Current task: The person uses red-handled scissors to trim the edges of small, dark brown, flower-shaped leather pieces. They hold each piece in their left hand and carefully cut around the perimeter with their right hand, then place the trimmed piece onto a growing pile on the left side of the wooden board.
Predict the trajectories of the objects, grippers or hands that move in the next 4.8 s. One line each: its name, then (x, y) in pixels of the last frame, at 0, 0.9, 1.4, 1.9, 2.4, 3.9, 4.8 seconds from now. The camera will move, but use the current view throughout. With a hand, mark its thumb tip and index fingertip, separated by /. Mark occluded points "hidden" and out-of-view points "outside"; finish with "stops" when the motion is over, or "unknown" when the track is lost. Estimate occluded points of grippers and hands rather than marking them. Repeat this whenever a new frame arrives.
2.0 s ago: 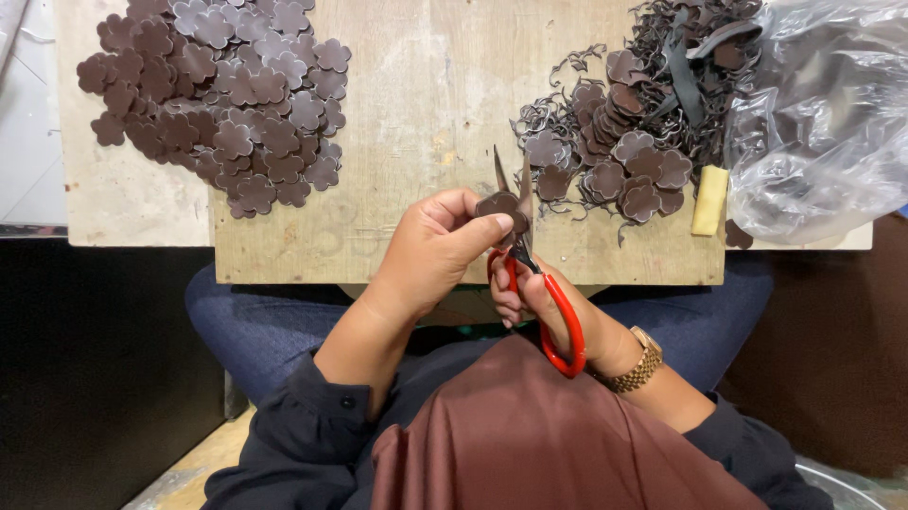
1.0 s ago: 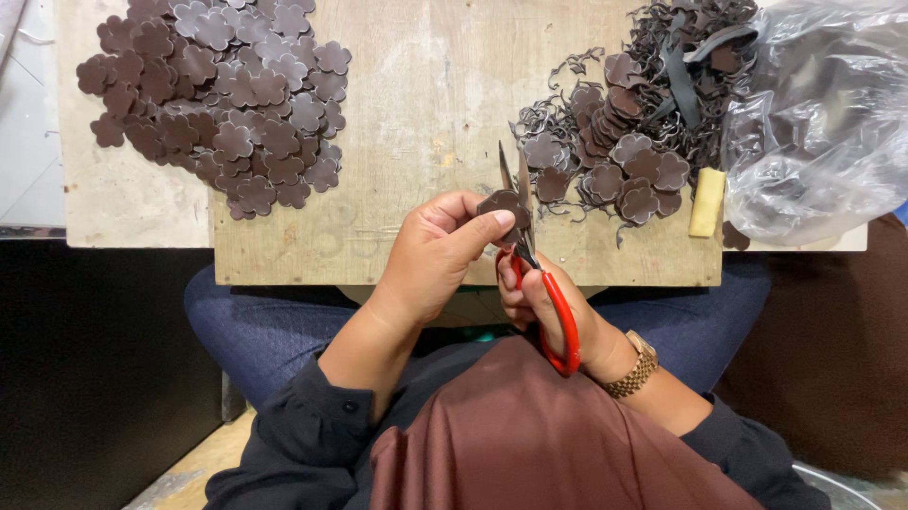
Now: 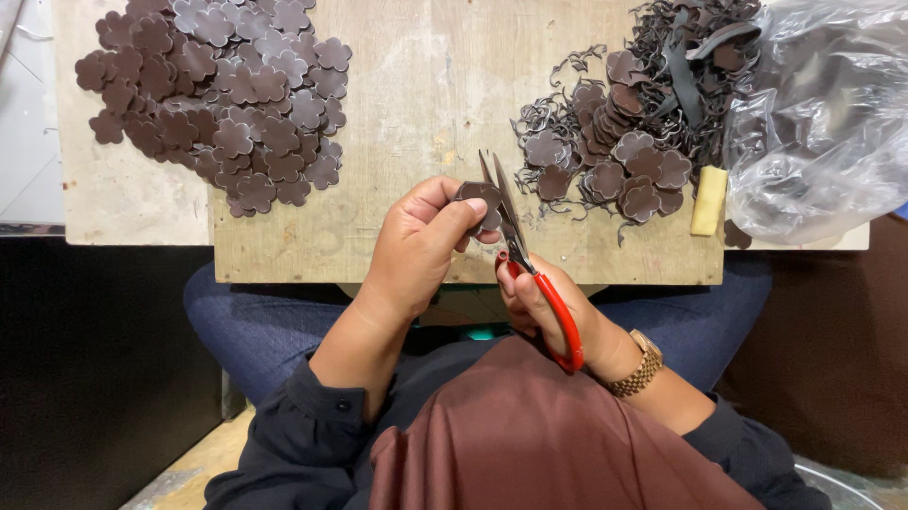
brown leather flower piece: (478, 205) (462, 188) (478, 194) (473, 190) (475, 189) (476, 200) (476, 198)
left hand: (474, 203)/(479, 209) (457, 185)/(467, 193) (479, 194)/(486, 200) (474, 190)/(479, 195) (474, 196)/(474, 207) (477, 208)/(472, 217) (479, 206)/(477, 215)

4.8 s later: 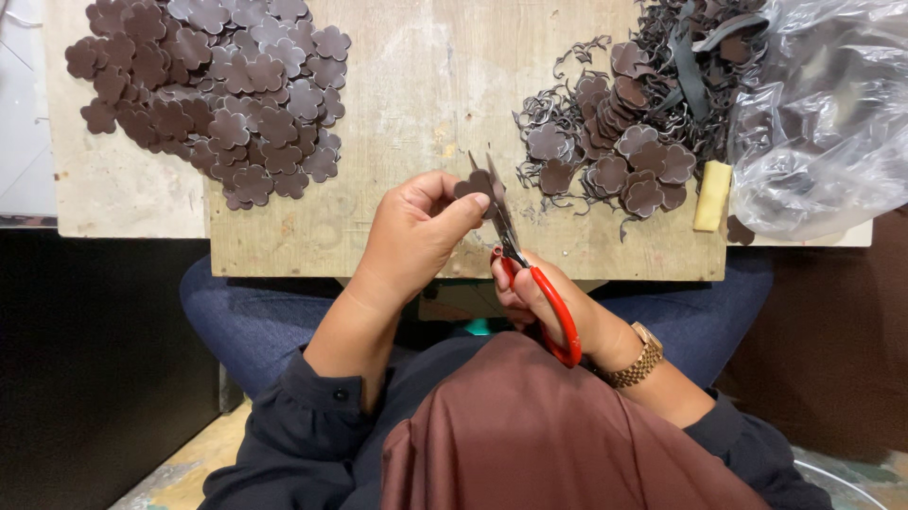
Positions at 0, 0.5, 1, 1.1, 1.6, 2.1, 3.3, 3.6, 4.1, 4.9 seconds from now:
red-handled scissors: (512, 251) (516, 247) (520, 247) (520, 246) (520, 245) (517, 244) (595, 192) (624, 174) (605, 185) (594, 201)
brown leather flower piece: (477, 191) (488, 195) (495, 209) (495, 209) (497, 205) (485, 198) (531, 126) (540, 123) (502, 140) (469, 121)
left hand: (480, 200)/(477, 209) (495, 205)/(493, 202) (500, 214)/(500, 218) (501, 214)/(500, 219) (502, 210)/(496, 219) (485, 193)/(492, 200) (552, 102)/(553, 98) (554, 105)/(555, 103) (513, 126)/(491, 91) (478, 104)/(480, 105)
right hand: (520, 272)/(506, 291) (530, 270)/(502, 285) (538, 272)/(504, 292) (537, 267)/(504, 289) (528, 260)/(508, 282) (527, 258)/(513, 283) (594, 200)/(547, 215) (630, 173)/(573, 181) (573, 182)/(547, 187) (541, 214)/(540, 207)

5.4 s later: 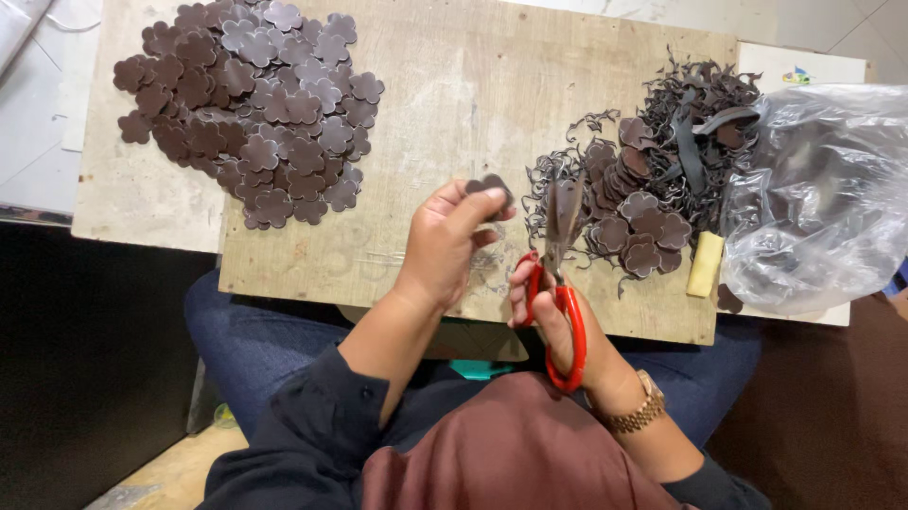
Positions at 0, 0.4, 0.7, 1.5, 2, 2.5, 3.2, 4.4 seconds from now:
red-handled scissors: (552, 266) (547, 280) stops
brown leather flower piece: (490, 193) (521, 214) (521, 213) (521, 214) (517, 213) (516, 212) (509, 213) (507, 214)
left hand: (492, 195)/(494, 197) (528, 216)/(532, 222) (532, 213)/(538, 225) (531, 214)/(536, 226) (527, 215)/(527, 227) (527, 216)/(527, 220) (518, 215)/(521, 217) (518, 226)/(518, 228)
right hand: (539, 297)/(513, 281) (553, 318)/(507, 298) (558, 318)/(510, 293) (556, 307)/(512, 308) (556, 308)/(511, 309) (551, 303)/(519, 317) (555, 308)/(530, 328) (560, 312)/(527, 325)

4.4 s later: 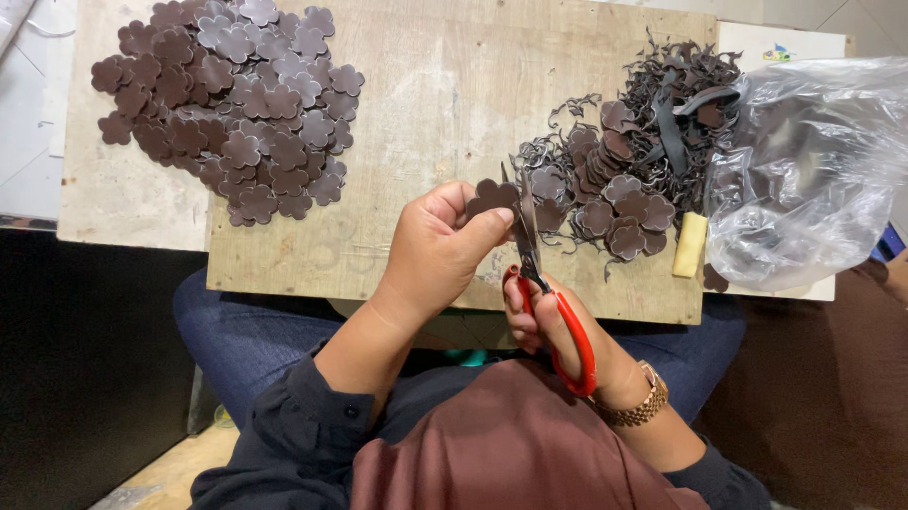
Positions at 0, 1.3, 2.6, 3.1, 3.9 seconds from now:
brown leather flower piece: (492, 201) (494, 196) (494, 198) (504, 203) (510, 222)
left hand: (503, 213)/(503, 215) (498, 209)/(503, 212) (501, 211)/(501, 216) (508, 217)/(506, 225) (517, 227)/(513, 220)
right hand: (546, 296)/(517, 311) (540, 294)/(514, 314) (534, 294)/(513, 311) (540, 293)/(516, 308) (542, 302)/(499, 301)

